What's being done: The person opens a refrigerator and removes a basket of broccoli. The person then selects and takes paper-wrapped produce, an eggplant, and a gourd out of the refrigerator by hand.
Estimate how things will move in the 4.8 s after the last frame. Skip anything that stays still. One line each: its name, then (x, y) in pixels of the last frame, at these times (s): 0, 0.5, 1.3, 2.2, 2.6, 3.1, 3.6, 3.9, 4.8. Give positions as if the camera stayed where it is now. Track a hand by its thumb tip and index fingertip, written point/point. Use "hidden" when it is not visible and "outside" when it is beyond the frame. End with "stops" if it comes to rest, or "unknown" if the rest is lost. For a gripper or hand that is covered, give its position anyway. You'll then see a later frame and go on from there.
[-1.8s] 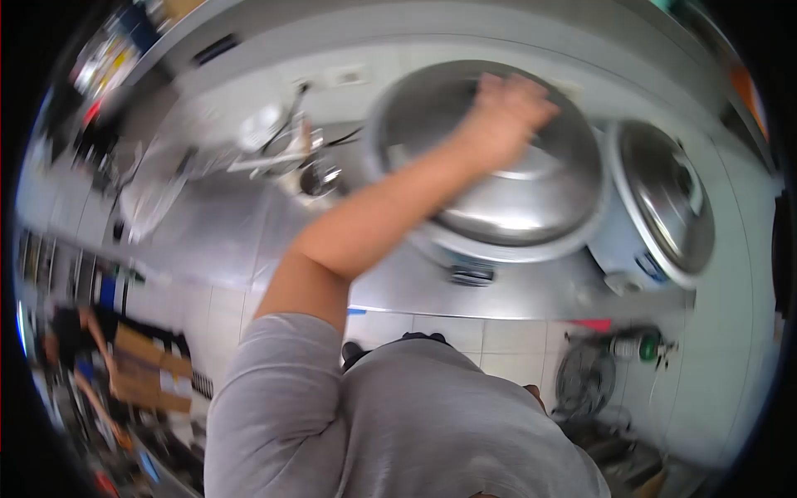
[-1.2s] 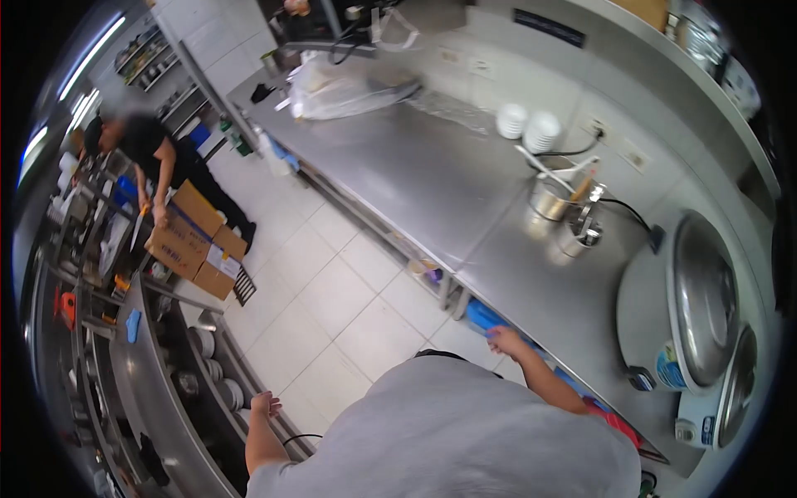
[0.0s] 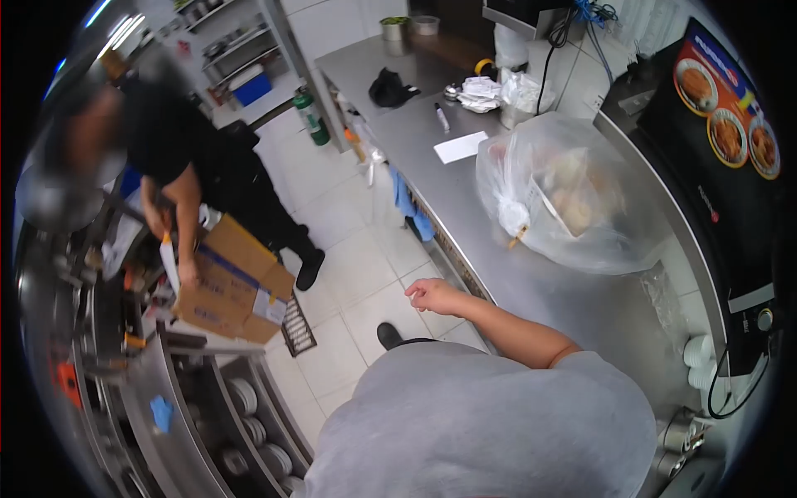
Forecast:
black cap: (391, 88) (391, 88) (352, 113) hidden hidden hidden hidden hidden hidden
left hand: (338, 432)/(336, 431) (276, 226)/(277, 227) (251, 111)/(252, 110) (235, 162)/(237, 166) (209, 147)/(210, 150) (221, 98)/(221, 101) (214, 91)/(215, 94) (218, 56)/(218, 57) (216, 54)/(217, 55)
right hand: (414, 306)/(410, 298) (391, 131)/(395, 119) (344, 108)/(349, 106) (245, 78)/(244, 79) (286, 88)/(289, 89) (269, 66)/(271, 66) (257, 62)/(258, 62) (267, 70)/(269, 71) (257, 52)/(258, 54)

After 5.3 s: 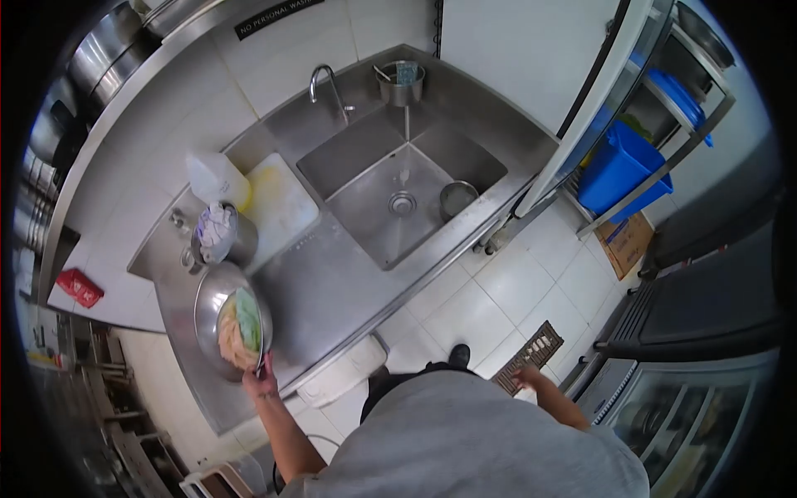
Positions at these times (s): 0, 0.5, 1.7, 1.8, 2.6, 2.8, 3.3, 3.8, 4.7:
steel bowl with cloths: (232, 319) (339, 187) (451, 181) stops
blue plastic bin lid: (676, 97) (676, 97) (676, 97) (676, 97) (678, 107) (688, 112) (700, 138) (714, 159) (651, 161)
left hand: (254, 367)/(256, 357) (345, 252)/(345, 242) (436, 110)/(422, 114) (490, 80)/(471, 83) (684, 135)/(684, 129) (689, 116)/(686, 111) (704, 108)/(699, 100) (708, 113)/(702, 108) (706, 116)/(701, 115)
right hand: (511, 380)/(510, 378) (563, 360)/(564, 361) (587, 335)/(584, 335) (613, 316)/(610, 317) (711, 141)/(704, 141) (723, 140)/(717, 136) (732, 168)/(727, 164) (731, 189)/(727, 188) (675, 172)/(669, 172)

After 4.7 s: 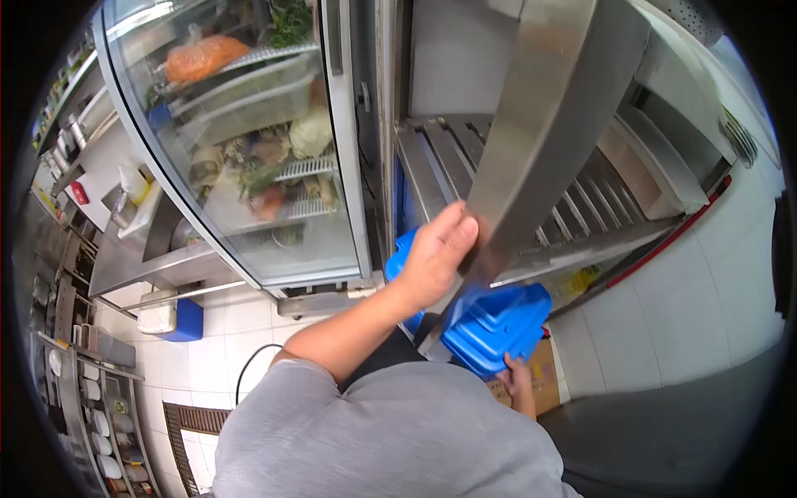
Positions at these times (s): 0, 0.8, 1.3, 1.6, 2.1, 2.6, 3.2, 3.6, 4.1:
blue plastic bin lid: (479, 311) (466, 298) (463, 273) stops
glass refrigerator door: (237, 131) (232, 114) (245, 157) (203, 147) (92, 244) (89, 230) (98, 203) (87, 195) (87, 195)
left hand: (473, 225)/(485, 223) (349, 26)/(322, 29) (331, 50)/(322, 45) (183, 166)/(172, 176) unknown
right hand: (508, 353)/(507, 346) (483, 362)/(480, 370) (454, 399)/(452, 403) (413, 380)/(411, 383) (332, 341)/(333, 343) (278, 81)/(296, 83) (287, 98)/(298, 94) (286, 98)/(300, 89) (290, 93)/(304, 77)

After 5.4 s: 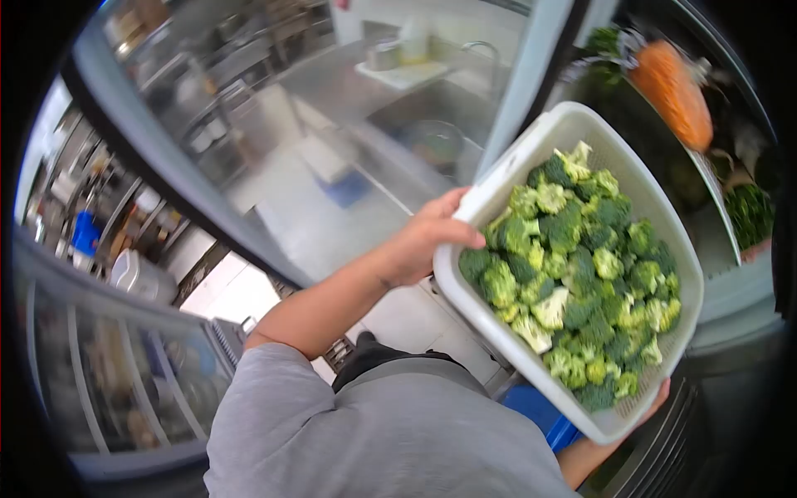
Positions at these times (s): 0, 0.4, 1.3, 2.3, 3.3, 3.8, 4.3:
white basket of broccoli: (570, 271) (631, 314) (394, 395) (362, 453) (352, 415) stops
left hand: (482, 240)/(489, 199) (437, 389)/(415, 317) outside (187, 437)/(193, 398) (203, 284)/(218, 267) (358, 468)/(359, 463) outside
right hand: (666, 380)/(651, 352) (690, 320)/(665, 302) (483, 255)/(445, 269) (514, 402)/(478, 389) (475, 465)/(493, 439) outside unknown

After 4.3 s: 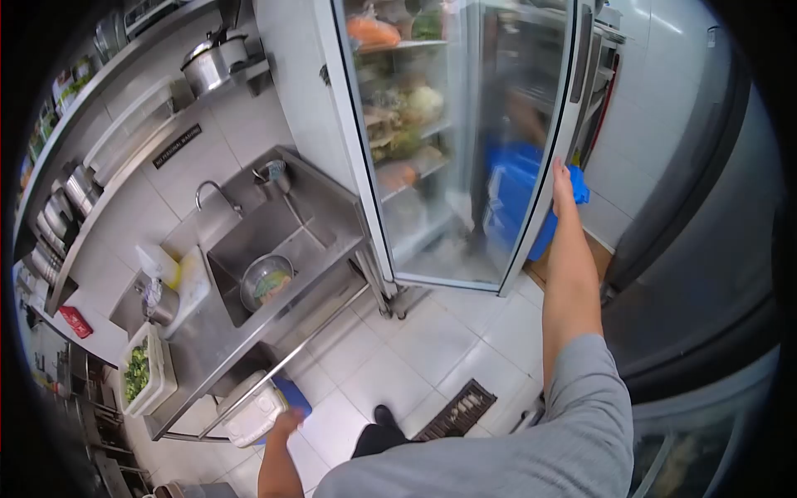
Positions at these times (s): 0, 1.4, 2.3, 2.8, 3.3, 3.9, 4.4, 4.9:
glass refrigerator door: (455, 137) (420, 101) (206, 251) (225, 234) (249, 225) (304, 103) stops
bag of bean sprouts: (290, 153) (290, 153) (290, 153) (365, 78) (487, 56) (502, 75) stops
pale cabbage head: (301, 179) (301, 179) (301, 179) (301, 179) (301, 179) (386, 114) (396, 114) (384, 107)
left hand: (293, 415)/(294, 412) (479, 309)/(467, 331) (337, 418)/(338, 419) (338, 379)/(341, 381) (348, 329)/(351, 334) (365, 247)/(369, 251) (389, 117)/(399, 123) (365, 151)/(359, 147)
right hand: (551, 158)/(557, 164) (531, 189)/(517, 187) (405, 118)/(399, 117) (363, 82)/(361, 81) (489, 51)/(493, 47) (371, 95)/(372, 86) (396, 112)/(396, 93) (375, 109)/(376, 98)

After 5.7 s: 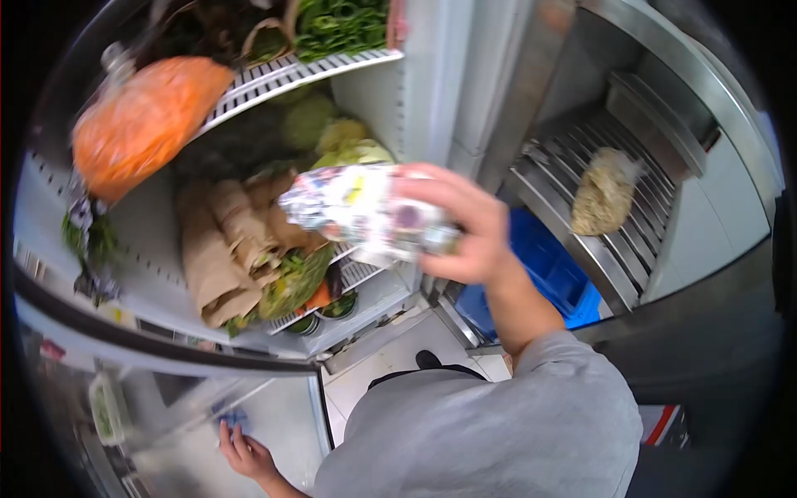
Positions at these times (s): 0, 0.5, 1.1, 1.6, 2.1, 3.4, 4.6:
glass refrigerator door: (168, 417) (155, 438) (133, 445) (133, 445) (133, 445) (148, 453) (142, 443)
newspaper-wrapped vegetables: (367, 212) (554, 146) (555, 157) (555, 157) (555, 157) hidden hidden
slim brown paper-wrapped vegetables: (244, 224) (244, 224) (246, 221) (647, 221) (637, 234) stops
large brown paper-wrapped gourds: (212, 258) (212, 258) (208, 253) (216, 251) (229, 302) (570, 145) (570, 145)
flat torn brown paper parcel: (280, 205) (280, 205) (280, 205) (280, 205) (280, 205) (265, 223) (260, 219)
left hand: (236, 438)/(234, 427) (220, 424)/(218, 415) (236, 294)/(205, 256) (223, 273)/(202, 248) (178, 359)/(174, 341) (240, 482)/(236, 473) (226, 472)/(224, 465)
right hand: (420, 244)/(410, 184) (517, 154)/(531, 119) (233, 228)/(244, 195) (645, 278)/(671, 228) (462, 319)/(451, 277) (255, 246)/(273, 204) (282, 250)/(276, 214)

